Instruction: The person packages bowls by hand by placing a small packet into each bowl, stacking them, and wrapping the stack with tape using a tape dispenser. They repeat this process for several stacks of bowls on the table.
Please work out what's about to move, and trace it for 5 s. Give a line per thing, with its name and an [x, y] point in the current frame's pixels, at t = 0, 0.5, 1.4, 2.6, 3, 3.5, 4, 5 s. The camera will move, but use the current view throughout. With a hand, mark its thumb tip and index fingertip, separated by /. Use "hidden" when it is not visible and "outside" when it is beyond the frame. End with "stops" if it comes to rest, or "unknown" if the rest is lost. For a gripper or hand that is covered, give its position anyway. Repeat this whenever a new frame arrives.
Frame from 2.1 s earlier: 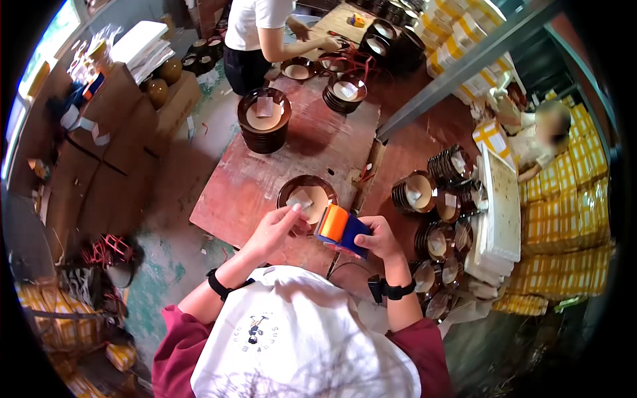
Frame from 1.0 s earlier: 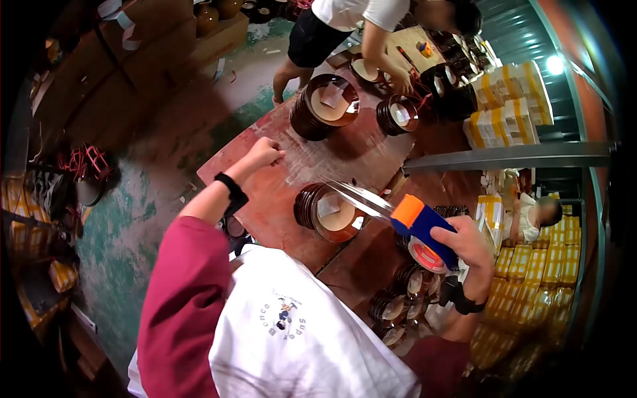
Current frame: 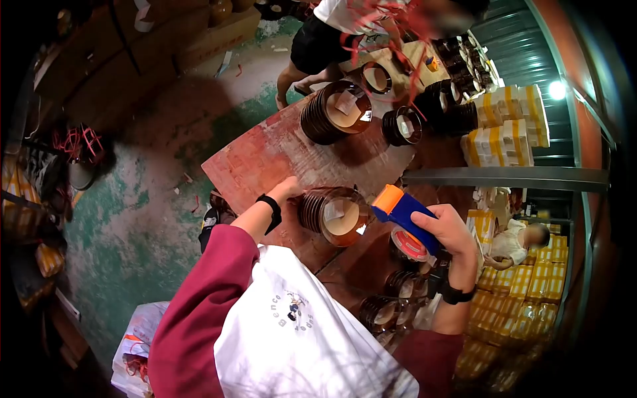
blue and orange tape dispenser: [408, 221] [408, 223] [402, 249] [401, 285] [357, 251] [353, 243] [350, 245] [393, 321]
stack of brown glazed bowls: [333, 215] [333, 215] [368, 226] [372, 228] [375, 231] [378, 233] [379, 237] [374, 240]
left hand: [308, 192]/[293, 191] [307, 188]/[296, 185] [358, 245]/[374, 198] [344, 248]/[378, 216] [343, 249]/[377, 217] [344, 250]/[378, 218] [343, 250]/[378, 218] [386, 265]/[383, 257]
right hand: [412, 215]/[412, 227] [413, 220]/[411, 232] [410, 250]/[404, 254] [402, 288]/[403, 290] [356, 250]/[362, 252] [353, 241]/[358, 238] [352, 243]/[356, 244] [398, 326]/[383, 326]

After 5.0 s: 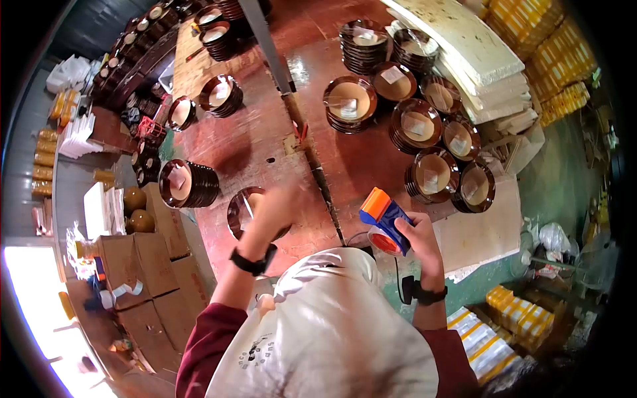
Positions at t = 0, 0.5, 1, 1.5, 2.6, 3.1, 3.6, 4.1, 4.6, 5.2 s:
blue and orange tape dispenser: [386, 221] [361, 225] [325, 207] [351, 197] [351, 196] [351, 196] [351, 196] [351, 196] [351, 196] [286, 227]
left hand: [306, 196]/[302, 191] [230, 199]/[242, 203] [217, 228]/[230, 222] [219, 228]/[230, 223] [224, 215]/[235, 205] [233, 216]/[245, 211] [237, 216]/[250, 213] [234, 224]/[246, 220] [235, 222]/[246, 218] [211, 234]/[218, 227]
right hand: [397, 219]/[393, 231] [370, 222]/[365, 227] [334, 223]/[338, 213] [351, 210]/[355, 209] [267, 194]/[265, 209] [269, 200]/[255, 218] [263, 203]/[263, 226] [283, 213]/[287, 224] [346, 210]/[356, 197] [296, 242]/[294, 219]

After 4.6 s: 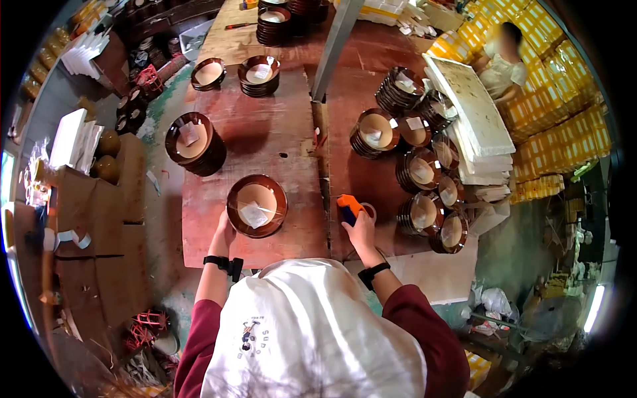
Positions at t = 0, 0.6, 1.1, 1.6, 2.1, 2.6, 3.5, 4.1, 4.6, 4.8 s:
blue and orange tape dispenser: [354, 211] [317, 217] [275, 227] [268, 230] [273, 214] [315, 224] [307, 223] stops
left hand: [232, 202]/[244, 202] [212, 205]/[220, 201] [231, 216]/[244, 214] [228, 226]/[235, 228] [216, 194]/[220, 199] [249, 202]/[251, 204] [253, 205]/[241, 206] [269, 206]/[254, 178] [268, 186]/[254, 173] [268, 185]/[254, 175]
right hand: [346, 222]/[359, 214] [325, 234]/[329, 213] [284, 242]/[281, 220] [278, 245]/[276, 226] [280, 220]/[279, 223] [325, 232]/[324, 233] [313, 229]/[311, 226] [313, 231]/[309, 229] [313, 227]/[311, 227] [308, 231]/[312, 227]

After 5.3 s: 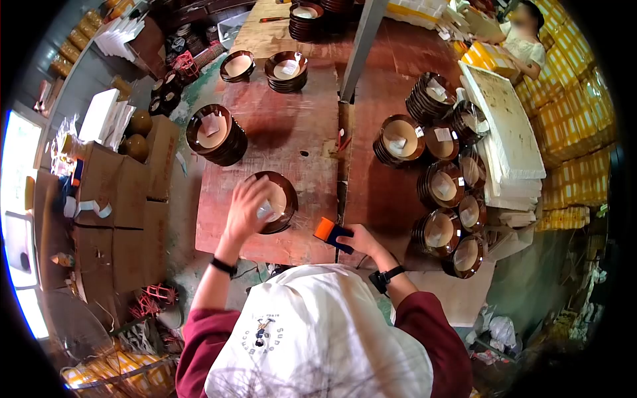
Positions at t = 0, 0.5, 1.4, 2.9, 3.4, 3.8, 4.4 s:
blue and orange tape dispenser: [334, 236] [340, 213] [341, 238] [339, 239] stops
stack of brown glazed bowls: [270, 202] [286, 176] [285, 162] [303, 186] stops
left hand: [277, 213]/[272, 187] [302, 180]/[305, 158] [302, 131]/[284, 136] [318, 156]/[289, 160] [314, 154]/[301, 147] [314, 153]/[302, 149] [328, 187]/[328, 179]
right hand: [335, 241]/[338, 235] [351, 206]/[338, 217] [352, 225]/[341, 235] [352, 225]/[338, 236] [348, 228]/[337, 238] [348, 229]/[337, 240] [343, 224]/[335, 240]

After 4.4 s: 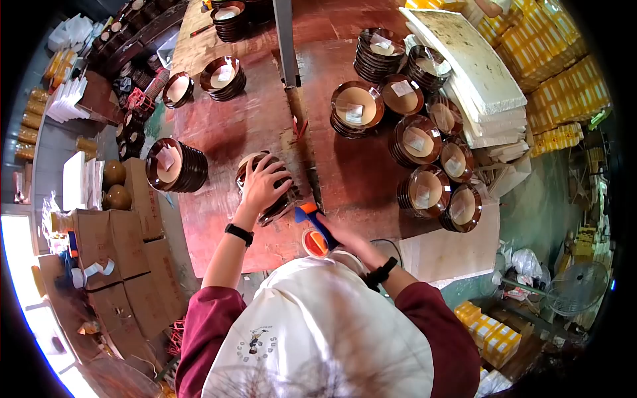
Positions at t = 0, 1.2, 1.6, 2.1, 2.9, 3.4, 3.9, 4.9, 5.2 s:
blue and orange tape dispenser: [316, 230] [349, 226] [350, 197] stops
stack of brown glazed bowls: [267, 186] [265, 181] [265, 183] [263, 188] [265, 180] [302, 79] [324, 56] [334, 59] [333, 61]
left hand: [289, 183]/[288, 175] [298, 204]/[293, 181] [296, 206]/[291, 183] [250, 194]/[229, 182] [237, 159]/[245, 154] [265, 67]/[283, 65] [301, 53]/[318, 54] [310, 61]/[325, 67] [289, 98]/[301, 100]
right hand: [319, 214]/[317, 232] [351, 214]/[351, 226] [342, 208]/[352, 206] [288, 203]/[286, 172] [274, 193]/[274, 156] [303, 41]/[315, 47] [326, 26]/[335, 29] [320, 38]/[324, 33] [336, 87]/[329, 87]

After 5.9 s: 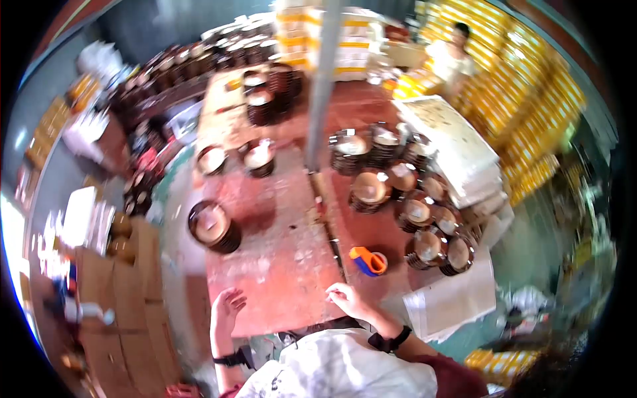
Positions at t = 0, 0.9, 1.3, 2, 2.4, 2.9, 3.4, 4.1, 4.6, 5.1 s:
blue and orange tape dispenser: [368, 261] [368, 261] [368, 261] [368, 261] [367, 259] [363, 253] [322, 300] [327, 309] [297, 287] [321, 233]
stack of brown glazed bowls: [214, 227] [214, 227] [260, 255] [288, 262] stops
left hand: [225, 292]/[234, 291] [191, 229]/[200, 220] [234, 259]/[240, 249] [257, 265]/[261, 258] [251, 304]/[253, 303] [240, 319]/[243, 318] [287, 312]/[287, 294] [286, 307]/[285, 305] [262, 284]/[264, 285] [212, 263]/[216, 268]
right hand: [332, 293]/[329, 292] [236, 213]/[231, 212] [284, 245]/[274, 239] [321, 250]/[319, 242] [360, 266]/[374, 256] [361, 265]/[371, 257] [345, 309]/[341, 306] [334, 331]/[333, 309] [304, 301]/[305, 294] [312, 240]/[318, 237]

